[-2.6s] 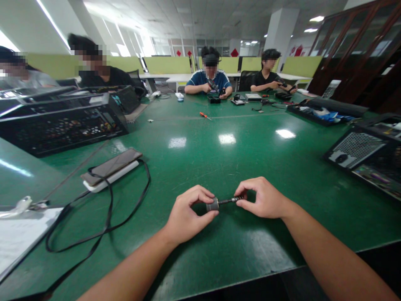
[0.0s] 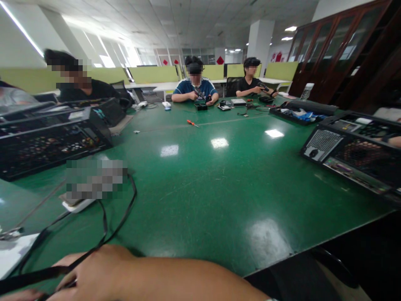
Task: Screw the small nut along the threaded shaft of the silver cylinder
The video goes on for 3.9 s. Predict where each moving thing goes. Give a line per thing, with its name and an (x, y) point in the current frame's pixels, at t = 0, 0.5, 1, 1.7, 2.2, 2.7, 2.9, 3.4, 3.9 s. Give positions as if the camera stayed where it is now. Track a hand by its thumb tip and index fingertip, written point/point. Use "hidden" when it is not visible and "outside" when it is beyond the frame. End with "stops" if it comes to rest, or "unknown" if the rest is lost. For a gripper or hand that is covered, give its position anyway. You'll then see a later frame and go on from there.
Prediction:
silver cylinder with threaded shaft: hidden (183, 234) (198, 216) (199, 217) (198, 215) (197, 215) (198, 214) (196, 213) (195, 213)
small dark nut: hidden hidden (209, 213) (209, 212) (210, 211) (211, 209) (212, 209) (213, 207) (215, 206)

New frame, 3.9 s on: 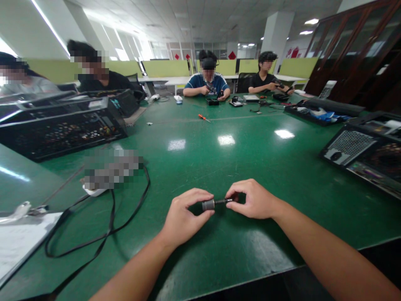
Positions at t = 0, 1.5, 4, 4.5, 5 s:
silver cylinder with threaded shaft: (208, 205) (207, 204) hidden (172, 258) (215, 205)

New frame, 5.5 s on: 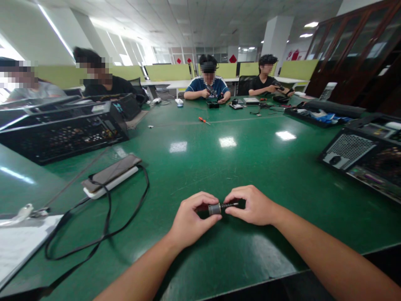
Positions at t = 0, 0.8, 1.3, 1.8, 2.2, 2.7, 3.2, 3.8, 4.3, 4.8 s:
small dark nut: (226, 206) (226, 206) (228, 206) (229, 205) (231, 204) (234, 203) (235, 202) (236, 201) stops
right hand: (227, 212)/(225, 208) (227, 213)/(224, 208) (229, 211)/(226, 208) (231, 210)/(227, 207) (231, 209)/(228, 207) (234, 208)/(231, 206) (234, 207)/(231, 205) (235, 206)/(232, 204) stops

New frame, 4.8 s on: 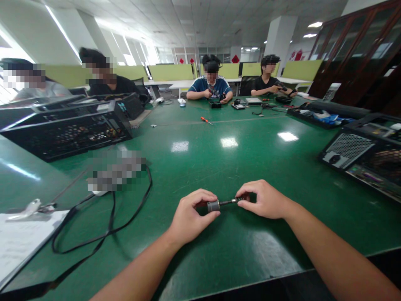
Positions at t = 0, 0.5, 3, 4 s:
silver cylinder with threaded shaft: (213, 206) (213, 205) (134, 256) (212, 207)
small dark nut: (241, 199) (242, 199) hidden (223, 205)
left hand: (218, 212)/(217, 204) (218, 212)/(217, 204) (153, 252)/(150, 239) (216, 215)/(214, 205)
right hand: (240, 204)/(236, 203) (241, 203)/(238, 202) (130, 245)/(144, 214) (224, 213)/(221, 206)

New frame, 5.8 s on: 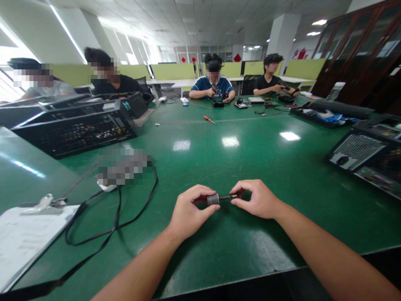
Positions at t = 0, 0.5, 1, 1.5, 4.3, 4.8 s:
silver cylinder with threaded shaft: (213, 200) (212, 199) (211, 198) (210, 198) (35, 262) (62, 265)
right hand: (233, 201)/(231, 198) (233, 200)/(232, 197) (235, 198)/(234, 196) (236, 199)/(235, 196) (90, 259)/(87, 252) (76, 275)/(78, 241)

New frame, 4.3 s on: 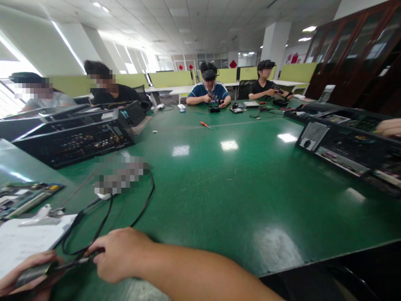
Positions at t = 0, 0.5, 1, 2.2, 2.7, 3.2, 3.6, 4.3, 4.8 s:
silver cylinder with threaded shaft: (34, 273) (61, 275) (175, 271) (211, 201) stops
right hand: (88, 268)/(85, 261) (74, 284)/(77, 250) (202, 238)/(196, 212) (225, 208)/(219, 200) (224, 209)/(218, 195) (224, 211)/(219, 199) (222, 206)/(220, 204) (226, 205)/(223, 203) (227, 204)/(225, 203)

